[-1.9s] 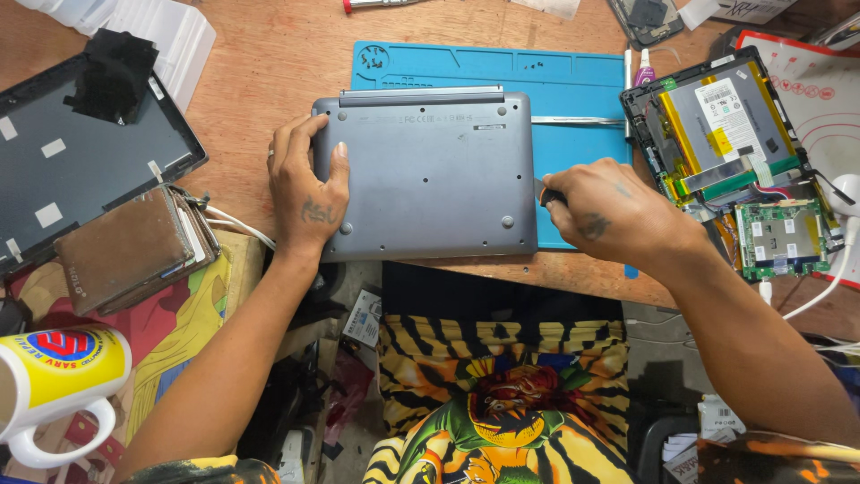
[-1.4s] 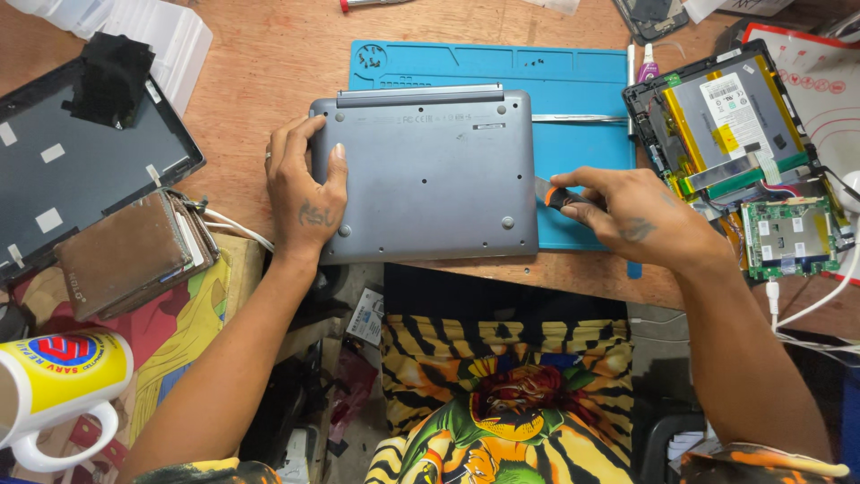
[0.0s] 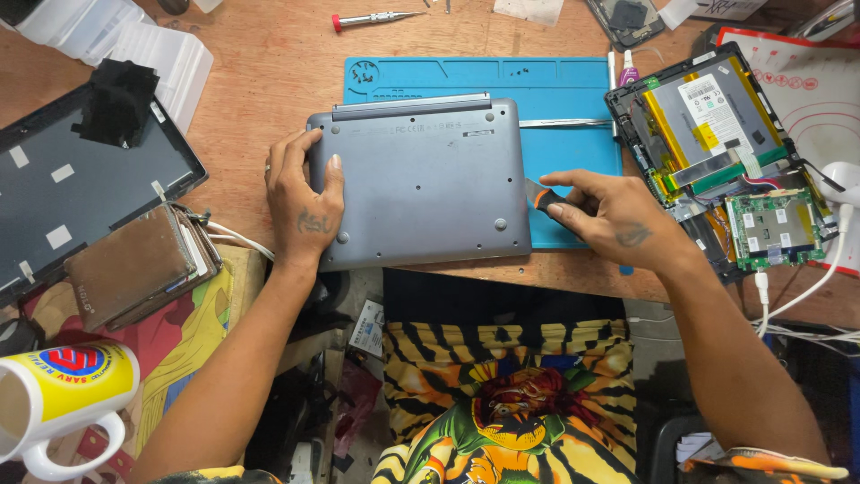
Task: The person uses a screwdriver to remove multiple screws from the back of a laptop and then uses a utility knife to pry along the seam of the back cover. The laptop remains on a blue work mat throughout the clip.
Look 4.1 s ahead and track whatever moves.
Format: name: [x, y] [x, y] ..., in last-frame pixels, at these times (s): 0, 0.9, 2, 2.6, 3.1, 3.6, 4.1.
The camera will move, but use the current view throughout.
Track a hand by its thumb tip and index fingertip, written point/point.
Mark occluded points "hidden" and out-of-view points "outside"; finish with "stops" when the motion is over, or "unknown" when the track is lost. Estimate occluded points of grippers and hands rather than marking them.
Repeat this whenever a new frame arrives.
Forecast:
black and orange pry knife: [562, 206] [571, 230] [566, 233] [541, 232] [555, 234] [575, 252] [571, 241]
right hand: [550, 211]/[543, 179] [557, 238]/[546, 211] [551, 238]/[544, 214] [549, 241]/[542, 230] [540, 239]/[532, 212] [556, 246]/[540, 216] [554, 238]/[540, 221]

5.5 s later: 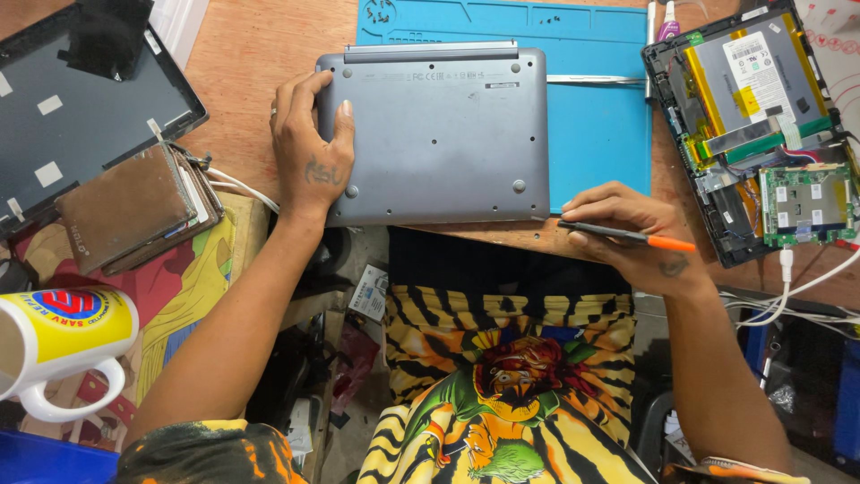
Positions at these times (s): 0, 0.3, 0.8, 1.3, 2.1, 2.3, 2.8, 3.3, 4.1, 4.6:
black and orange pry knife: [621, 235] [618, 225] [599, 215] [592, 264] [568, 285] [554, 285] [577, 291] [568, 218] [540, 267] [546, 267]
right hand: [576, 237]/[571, 220] [574, 236]/[566, 216] [562, 235]/[552, 213] [570, 261]/[556, 232] [557, 266]/[549, 250] [548, 267]/[539, 255] [551, 272]/[553, 254] [528, 234]/[536, 219] [522, 259]/[521, 245] [510, 261]/[522, 246]

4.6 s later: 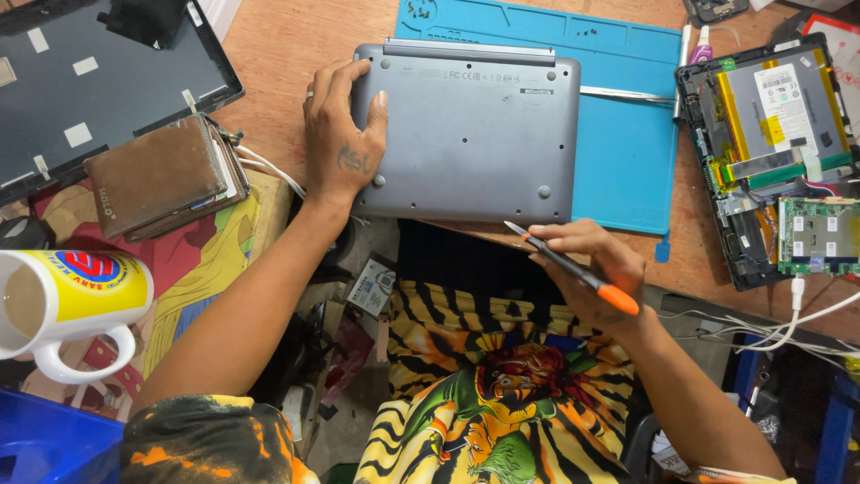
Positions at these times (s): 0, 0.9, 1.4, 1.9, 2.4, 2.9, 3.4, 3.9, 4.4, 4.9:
black and orange pry knife: [572, 269] [523, 273] [511, 263] [500, 240] [480, 273] [484, 257] [444, 229] [415, 288] [419, 288] [488, 279]
left hand: [380, 100]/[366, 68] [377, 100]/[361, 66] [375, 97]/[361, 70] [373, 97]/[360, 69] [374, 96]/[358, 67] [365, 88]/[358, 67] [343, 70]/[346, 56] [334, 71]/[340, 56] [327, 60]/[343, 56] [355, 69]/[355, 49]
right hand: [536, 259]/[551, 246] [504, 259]/[507, 250] [479, 257]/[489, 245] [470, 244]/[479, 230] [467, 259]/[469, 249] [448, 251]/[462, 241] [413, 239]/[422, 225] [412, 276]/[406, 262] [412, 273]/[412, 266] [461, 269]/[472, 256]

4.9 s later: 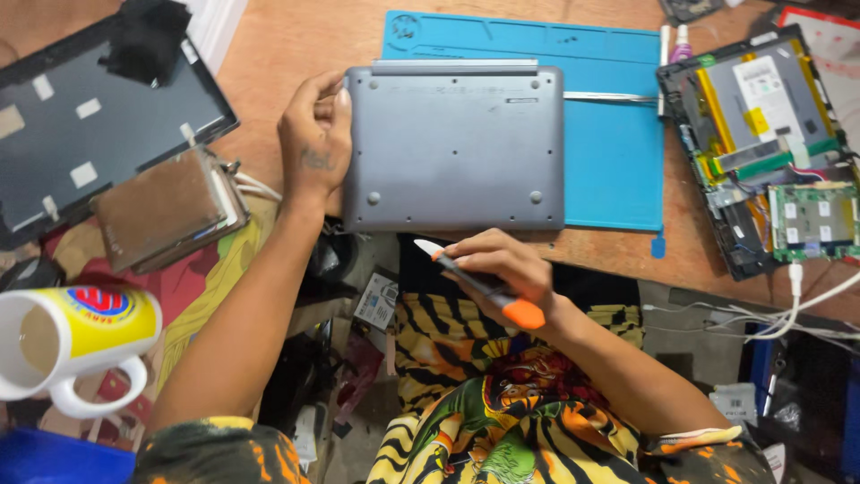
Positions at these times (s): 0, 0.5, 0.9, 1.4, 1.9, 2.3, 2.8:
black and orange pry knife: [481, 285] [653, 120] [630, 171] [619, 179] stops
right hand: [455, 277]/[464, 263] [617, 114]/[623, 96] [595, 160]/[605, 145] [583, 166]/[593, 154] stops

